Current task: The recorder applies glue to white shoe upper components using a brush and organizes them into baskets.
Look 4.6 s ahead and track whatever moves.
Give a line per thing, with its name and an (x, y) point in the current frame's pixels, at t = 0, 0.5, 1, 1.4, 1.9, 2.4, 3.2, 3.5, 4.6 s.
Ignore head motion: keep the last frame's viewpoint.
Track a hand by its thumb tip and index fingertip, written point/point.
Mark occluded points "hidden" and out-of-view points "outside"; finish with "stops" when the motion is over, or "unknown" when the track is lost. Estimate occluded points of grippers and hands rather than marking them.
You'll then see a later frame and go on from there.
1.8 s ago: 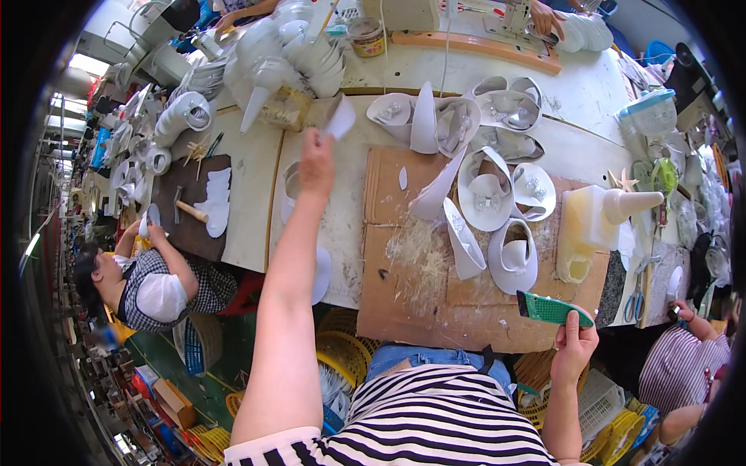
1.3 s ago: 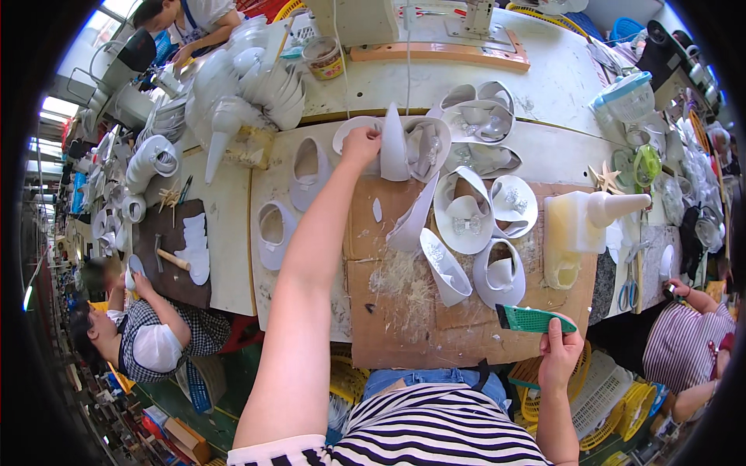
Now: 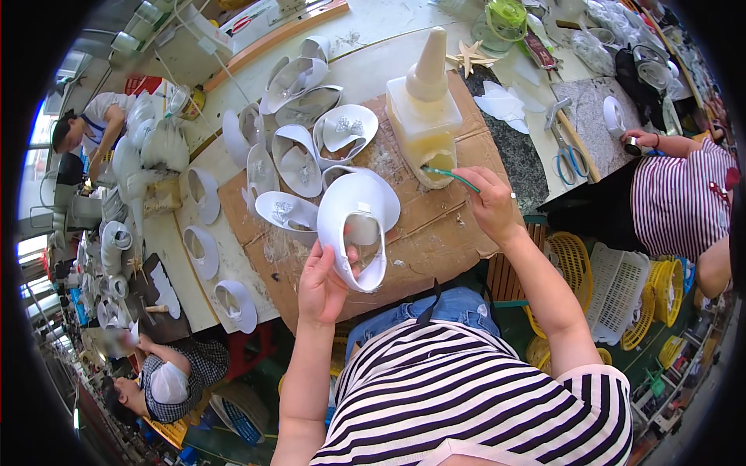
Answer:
green glue brush: (452, 177) (475, 182) (424, 214) (415, 237) (450, 241) (466, 219) (464, 174) (453, 174) (449, 177)
white shoe upper: (353, 228) (369, 231) (392, 229) (386, 213) (381, 200) (398, 178) (373, 211) (391, 216) (407, 205)
left hand: (325, 247)/(335, 224) (339, 248)/(348, 224) (366, 241)/(377, 221) (339, 220)/(377, 202) (354, 205)/(364, 181) (356, 201)/(365, 168) (333, 233)/(342, 202) (342, 234)/(353, 203) (346, 217)/(370, 193)
right hand: (468, 182)/(461, 170) (489, 176)/(485, 176) (451, 200)/(442, 193) (450, 254)/(433, 244) (478, 251)/(474, 231) (495, 228)/(489, 214) (477, 176)/(472, 167) (484, 184)/(474, 171) (486, 204)/(477, 183)

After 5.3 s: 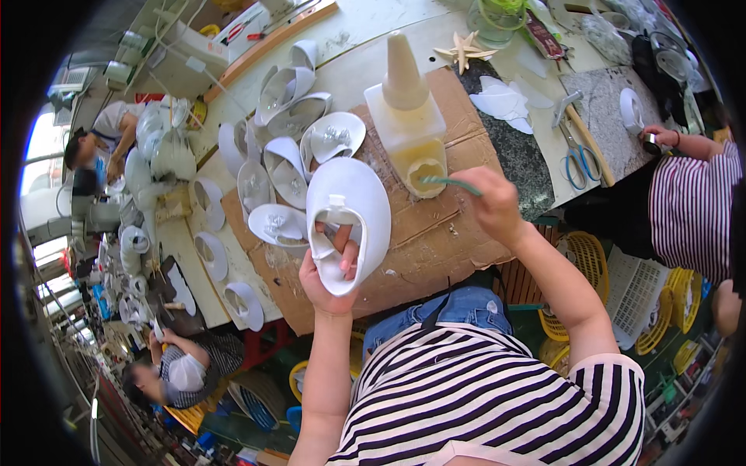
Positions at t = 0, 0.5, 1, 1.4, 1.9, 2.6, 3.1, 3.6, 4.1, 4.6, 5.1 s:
green glue brush: (450, 182) (418, 231) (411, 247) (428, 233) (445, 233) (476, 185) (442, 258) (439, 267) (441, 271) (456, 265) (492, 239)
white shoe upper: (349, 221) (351, 203) (346, 191) (341, 202) (339, 200) (397, 226) (406, 273) (399, 275) (400, 276) (409, 280) (412, 246)
left hand: (313, 241)/(318, 219) (320, 229)/(324, 211) (325, 221)/(331, 197) (326, 230)/(332, 205) (334, 232)/(328, 203) (387, 252)/(391, 241) (392, 275)/(398, 266) (391, 292)/(393, 286) (392, 305)/(395, 299) (402, 303)/(395, 296) (399, 270)/(392, 263)
right hand: (468, 185)/(458, 173) (445, 236)/(435, 223) (433, 263)/(432, 246) (453, 248)/(453, 228) (480, 257)/(467, 245) (496, 183)/(490, 181) (452, 264)/(445, 253) (451, 267)/(446, 261) (456, 267)/(450, 262) (468, 266)/(464, 262) (506, 244)/(502, 238)

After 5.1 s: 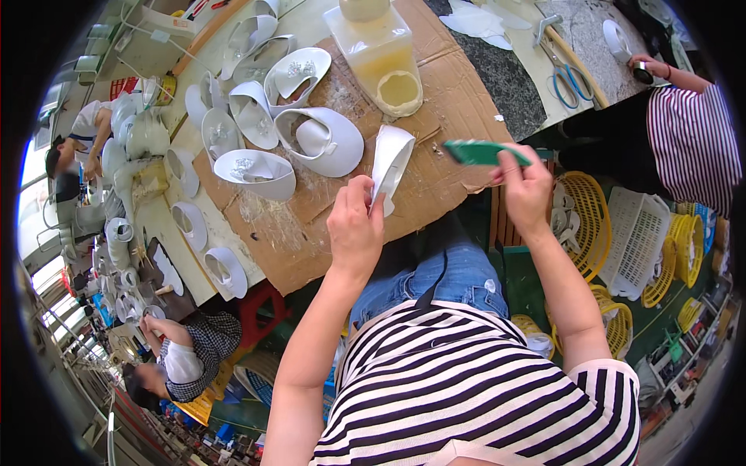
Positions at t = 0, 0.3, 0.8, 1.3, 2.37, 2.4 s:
green glue brush: (483, 153) (416, 157) (424, 155) (443, 98) (366, 201) (370, 208)
white shoe upper: (390, 165) (389, 169) (369, 176) (371, 184) stops
left hand: (379, 195)/(369, 186) (376, 197)/(366, 187) (351, 198)/(337, 189) (342, 195)/(337, 188) (332, 192)/(333, 182) (332, 191)/(332, 182)
right hand: (499, 156)/(494, 151) (431, 167)/(416, 155) (447, 148)/(441, 144) (460, 100)/(453, 93) (410, 212)/(387, 206) (412, 214)/(389, 209)

